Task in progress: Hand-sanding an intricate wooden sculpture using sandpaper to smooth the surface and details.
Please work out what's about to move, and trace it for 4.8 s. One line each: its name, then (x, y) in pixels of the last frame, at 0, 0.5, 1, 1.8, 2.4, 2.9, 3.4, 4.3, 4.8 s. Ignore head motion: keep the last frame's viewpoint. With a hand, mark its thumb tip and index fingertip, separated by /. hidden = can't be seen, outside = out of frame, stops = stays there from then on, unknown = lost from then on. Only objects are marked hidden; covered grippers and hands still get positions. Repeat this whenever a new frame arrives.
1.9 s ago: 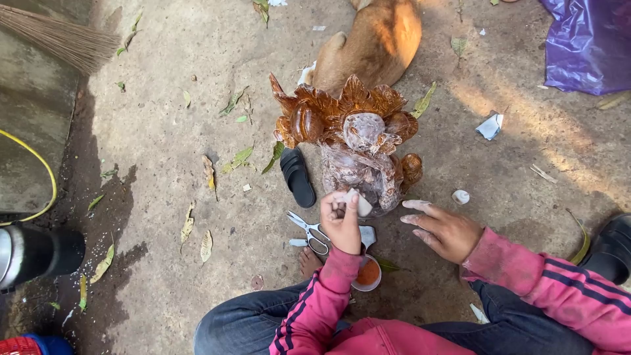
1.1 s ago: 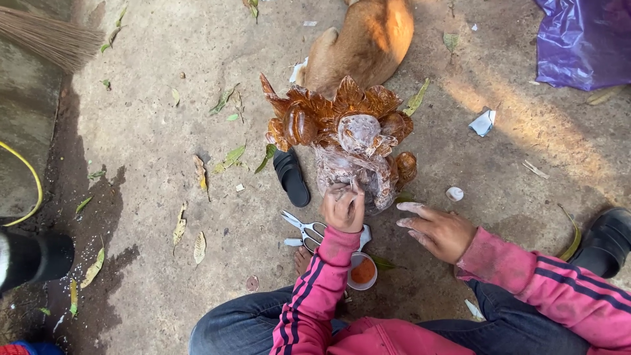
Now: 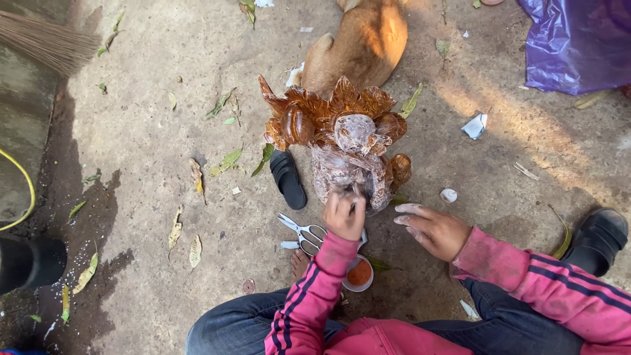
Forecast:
folded piece of sandpaper: (352, 190) (385, 199) (382, 177) (374, 176) (379, 174) (382, 175) (376, 174) (379, 173) (375, 170)
left hand: (357, 191)/(356, 197) (377, 199)/(375, 192) (301, 205)/(303, 191) (274, 205)/(270, 191) (275, 208)/(270, 193) stops
right hand: (406, 232)/(399, 224) (384, 220)/(390, 190) (381, 175)/(385, 172) (370, 175)/(367, 170) (377, 174)/(373, 171) (376, 170)/(377, 172) (374, 173)/(371, 168) (379, 172)/(374, 167) (372, 166)/(369, 168)

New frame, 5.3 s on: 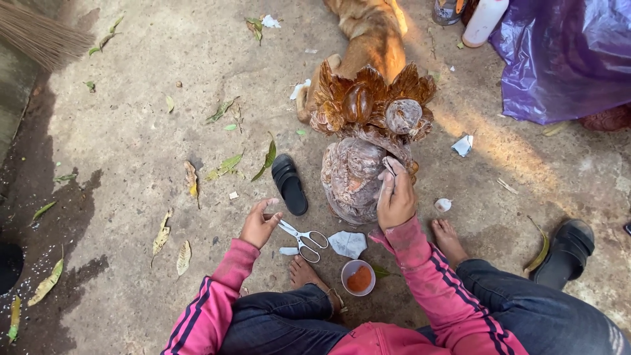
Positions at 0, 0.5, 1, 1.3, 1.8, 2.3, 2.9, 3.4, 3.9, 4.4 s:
folded piece of sandpaper: (390, 167) (384, 171) (386, 180) (368, 189) (422, 192) (415, 191) (417, 183) (439, 172) (440, 104) (422, 122)
left hand: (280, 215)/(276, 202) (283, 218)/(280, 205) (286, 223)/(284, 209) (286, 221)/(283, 207) (286, 221)/(282, 207) (288, 221)/(285, 206) (289, 223)/(286, 208) (292, 221)/(289, 206) (313, 188)/(313, 166) (348, 179)/(331, 152)
right hand: (390, 174)/(385, 159) (378, 180)/(384, 159) (381, 190)/(389, 169) (368, 199)/(369, 180) (425, 187)/(416, 183) (417, 187)/(416, 187) (412, 179)/(422, 180) (429, 167)/(442, 168) (435, 99)/(441, 97) (416, 120)/(416, 120)

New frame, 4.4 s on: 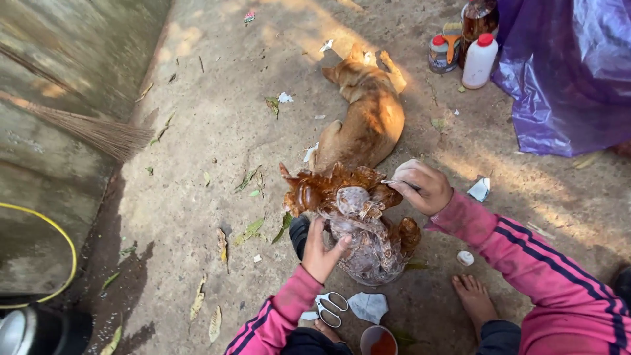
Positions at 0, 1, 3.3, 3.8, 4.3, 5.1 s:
folded piece of sandpaper: (400, 183) (388, 186) (401, 194) (398, 192) (401, 197) (411, 201)
left hand: (349, 239)/(331, 214) (358, 246)/(335, 233) outside/(344, 343) unknown
right hand: (395, 182)/(395, 182) (386, 197)/(376, 193) (409, 198)/(397, 191) (406, 195)/(393, 191) (409, 199)/(399, 194) (421, 201)/(405, 200)

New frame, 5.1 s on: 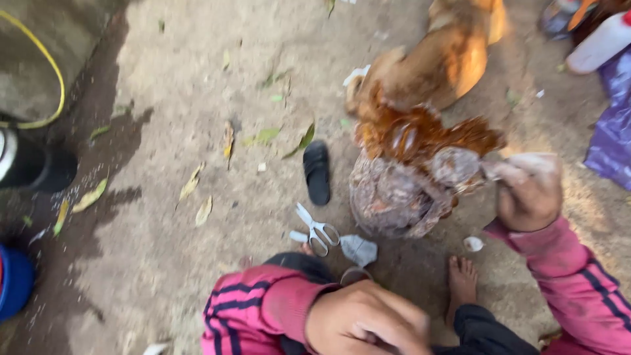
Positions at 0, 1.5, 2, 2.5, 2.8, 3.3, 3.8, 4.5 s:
folded piece of sandpaper: (495, 170) (479, 166) (473, 161) (464, 159) (464, 160) (465, 162) (472, 162) (471, 187)
left hand: (401, 353)/outside (385, 211)/(377, 165) (380, 210)/(370, 163) (379, 210)/(372, 166) (379, 208)/(370, 166) (374, 206)/(364, 167) stops
right hand: (505, 174)/(491, 167) (490, 183)/(470, 170) (476, 166)/(464, 158) (480, 163)/(464, 156) (486, 165)/(474, 156) (480, 167)/(470, 158) (485, 166)/(475, 157) (475, 187)/(466, 177)

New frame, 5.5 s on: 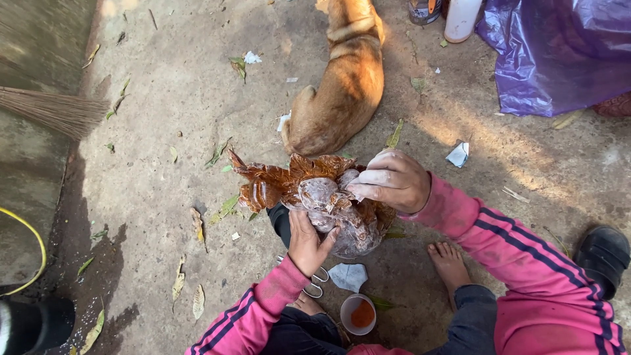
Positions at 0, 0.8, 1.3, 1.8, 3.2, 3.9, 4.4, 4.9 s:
folded piece of sandpaper: (356, 189) (348, 179) (373, 184) (374, 205) (370, 201) (368, 214) (380, 197) (379, 188)
right hand: (357, 191)/(349, 189) (352, 182)/(345, 178) (375, 189)/(367, 186) (369, 196)/(378, 198) (364, 192)/(375, 194) (356, 196)/(368, 196) (370, 187)/(382, 181) (371, 192)/(380, 185)

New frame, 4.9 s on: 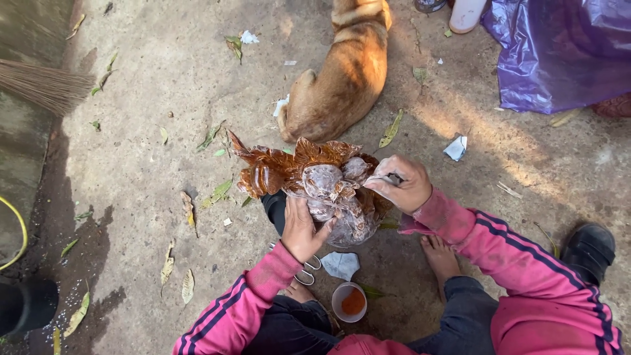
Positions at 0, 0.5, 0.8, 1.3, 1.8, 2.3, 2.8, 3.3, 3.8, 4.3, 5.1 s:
folded piece of sandpaper: (381, 180) (371, 177) (372, 182) (384, 180) (379, 186) (361, 196) (363, 193) (369, 177) (356, 187) (377, 168) (364, 195)
left hand: (332, 221)/(312, 199) (333, 221)/(311, 197) (333, 221)/(311, 196) (334, 221)/(312, 197) (334, 221)/(312, 199) (333, 221)/(311, 199) (334, 222)/(311, 197) (329, 224)/(307, 195) (328, 223)/(304, 195) (325, 227)/(301, 195) (322, 227)/(297, 197)
right hand: (372, 185)/(383, 178) (362, 177)/(373, 174) (363, 178)/(375, 174) (376, 170)/(386, 172) (372, 182)/(379, 182) (361, 193)/(364, 192) (360, 196)/(363, 194) (371, 177)/(375, 173) (359, 183)/(359, 180) (374, 157)/(377, 158) (368, 175)/(356, 180)

